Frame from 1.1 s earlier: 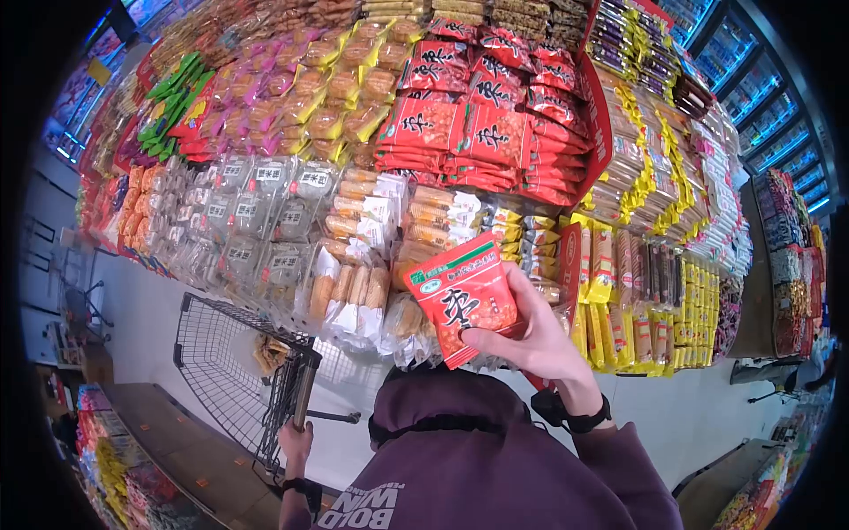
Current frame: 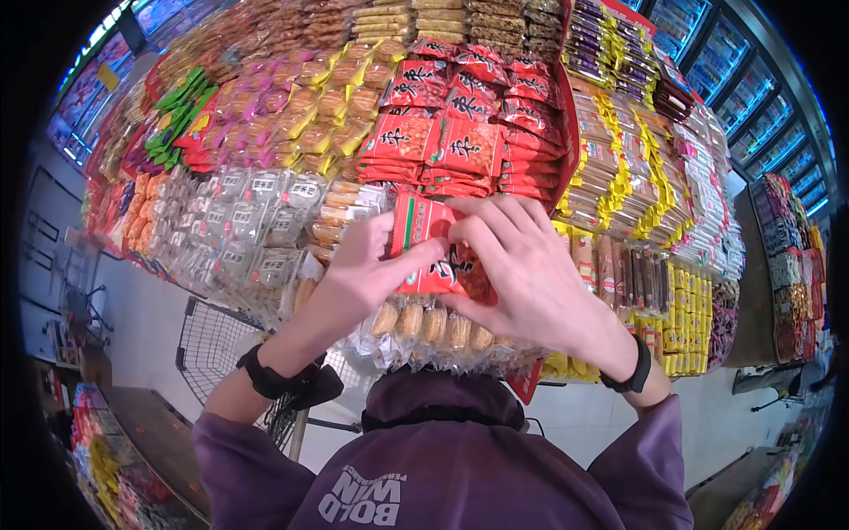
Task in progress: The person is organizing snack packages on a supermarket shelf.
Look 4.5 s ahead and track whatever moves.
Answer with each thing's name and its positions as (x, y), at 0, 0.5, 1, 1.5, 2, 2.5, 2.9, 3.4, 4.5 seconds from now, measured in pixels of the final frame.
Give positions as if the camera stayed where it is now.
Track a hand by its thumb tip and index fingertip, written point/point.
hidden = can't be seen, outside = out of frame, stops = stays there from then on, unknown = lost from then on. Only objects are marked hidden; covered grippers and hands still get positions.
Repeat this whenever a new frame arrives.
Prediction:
red jujube snack packet with green stripe: (440, 246) (392, 137) (413, 127) (412, 134) (411, 136) (406, 130) (399, 119) stops
left hand: (436, 248)/(444, 228) (395, 164)/(396, 95) (417, 168)/(438, 95) (426, 171)/(445, 112) (428, 176)/(449, 108) (416, 183)/(425, 97) (425, 184)/(433, 86) (463, 170)/(480, 132) (461, 175)/(474, 143)
right hand: (460, 294)/(461, 232) (396, 147)/(399, 103) (450, 178)/(452, 123) (450, 162)/(455, 120) (452, 177)/(451, 118) (444, 191)/(441, 110) (475, 108)/(484, 82) (522, 111)/(512, 90) (469, 66)/(469, 30)

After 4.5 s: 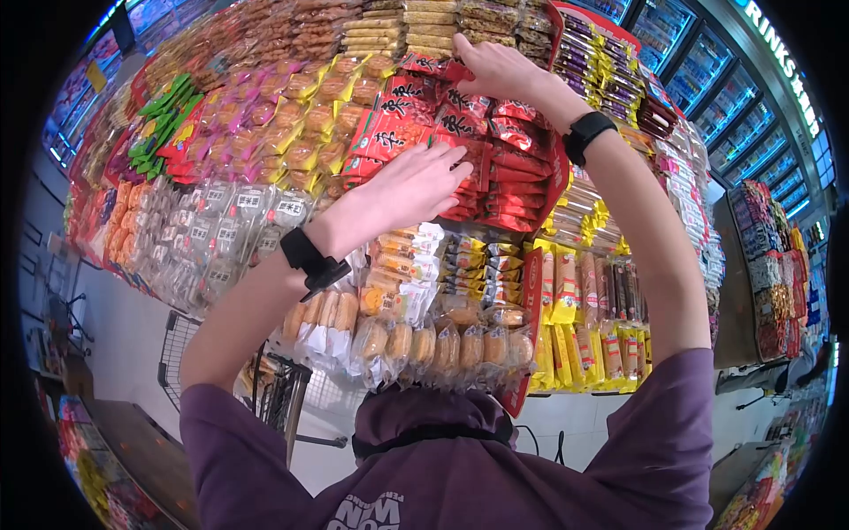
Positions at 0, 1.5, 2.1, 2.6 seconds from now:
left hand: (450, 197)/(464, 164) (431, 226)/(456, 214) (454, 228)/(463, 203) (458, 168)/(456, 151)
right hand: (460, 85)/(462, 48) (483, 78)/(473, 76) (525, 153)/(503, 118) (511, 209)/(512, 169)

